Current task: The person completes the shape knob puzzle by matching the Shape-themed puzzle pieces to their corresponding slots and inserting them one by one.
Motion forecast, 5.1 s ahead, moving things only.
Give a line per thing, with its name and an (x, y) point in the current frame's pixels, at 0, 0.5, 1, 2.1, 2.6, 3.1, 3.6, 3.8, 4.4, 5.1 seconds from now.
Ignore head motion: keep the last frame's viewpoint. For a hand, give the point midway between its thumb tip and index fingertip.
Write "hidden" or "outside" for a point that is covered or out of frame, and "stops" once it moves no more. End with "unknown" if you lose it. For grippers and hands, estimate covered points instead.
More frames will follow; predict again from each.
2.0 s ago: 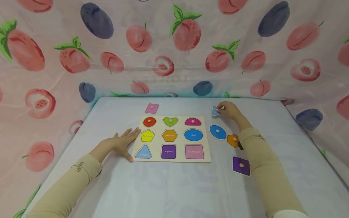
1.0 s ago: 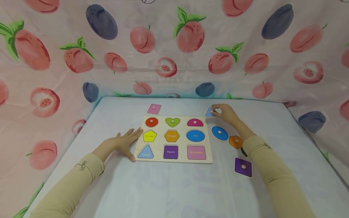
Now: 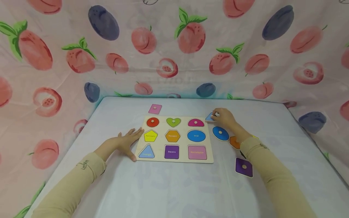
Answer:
yellow pentagon puzzle piece: (255, 137) (255, 137) (255, 137) (255, 137) (253, 140) (253, 140) (250, 136) (248, 135) (236, 132) (213, 129)
right hand: (213, 117) (218, 117) (221, 117) (244, 133) (251, 138) (251, 138) (249, 135) (247, 134) (236, 131) (212, 127)

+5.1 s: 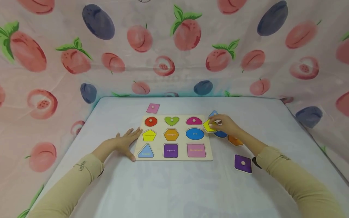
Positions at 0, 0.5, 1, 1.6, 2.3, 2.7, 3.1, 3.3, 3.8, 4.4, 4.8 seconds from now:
yellow pentagon puzzle piece: (210, 126) (196, 125) (188, 126) (177, 126) (163, 129) (155, 131) (150, 133) (149, 135) stops
right hand: (210, 125) (196, 125) (187, 126) (177, 125) (163, 129) (155, 130) (150, 132) stops

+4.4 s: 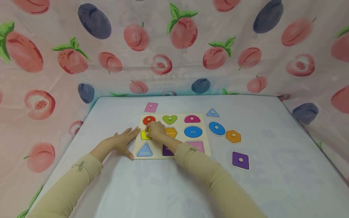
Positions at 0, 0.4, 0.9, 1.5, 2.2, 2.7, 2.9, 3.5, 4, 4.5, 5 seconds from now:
right hand: (147, 133) (149, 133) (153, 133) (158, 132) (167, 133) (188, 132) (197, 130) (218, 129) (228, 131) (231, 133) (232, 135)

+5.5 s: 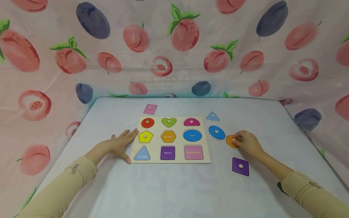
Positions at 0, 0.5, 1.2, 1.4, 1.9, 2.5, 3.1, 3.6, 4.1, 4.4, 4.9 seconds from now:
orange hexagon puzzle piece: (233, 141) (234, 140) (224, 135) (219, 132) (207, 130) (194, 130) (184, 131) (176, 133) (169, 133) stops
right hand: (234, 140) (234, 139) (226, 133) (220, 132) (207, 129) (194, 129) (184, 130) (176, 132) (169, 132) (167, 133) (168, 135)

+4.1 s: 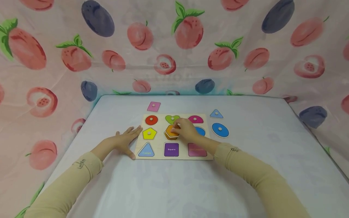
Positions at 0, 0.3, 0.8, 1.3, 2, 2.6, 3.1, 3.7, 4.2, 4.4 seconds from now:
right hand: (172, 129) (170, 130) (171, 132) (171, 133) (171, 133) (172, 133) (175, 133) (178, 133) (184, 131) (189, 128)

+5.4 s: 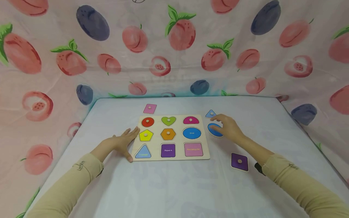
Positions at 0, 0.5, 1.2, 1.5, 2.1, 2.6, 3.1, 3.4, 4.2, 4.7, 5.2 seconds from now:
blue oval puzzle piece: (215, 130) (215, 130) (216, 130) (216, 130) (216, 129) (215, 128) (214, 130) (214, 130) (213, 130) (212, 128) (206, 128)
right hand: (211, 123) (216, 124) (216, 128) (215, 130) (216, 129) (216, 128) (214, 129) (214, 129) (214, 129) (212, 128) (206, 128)

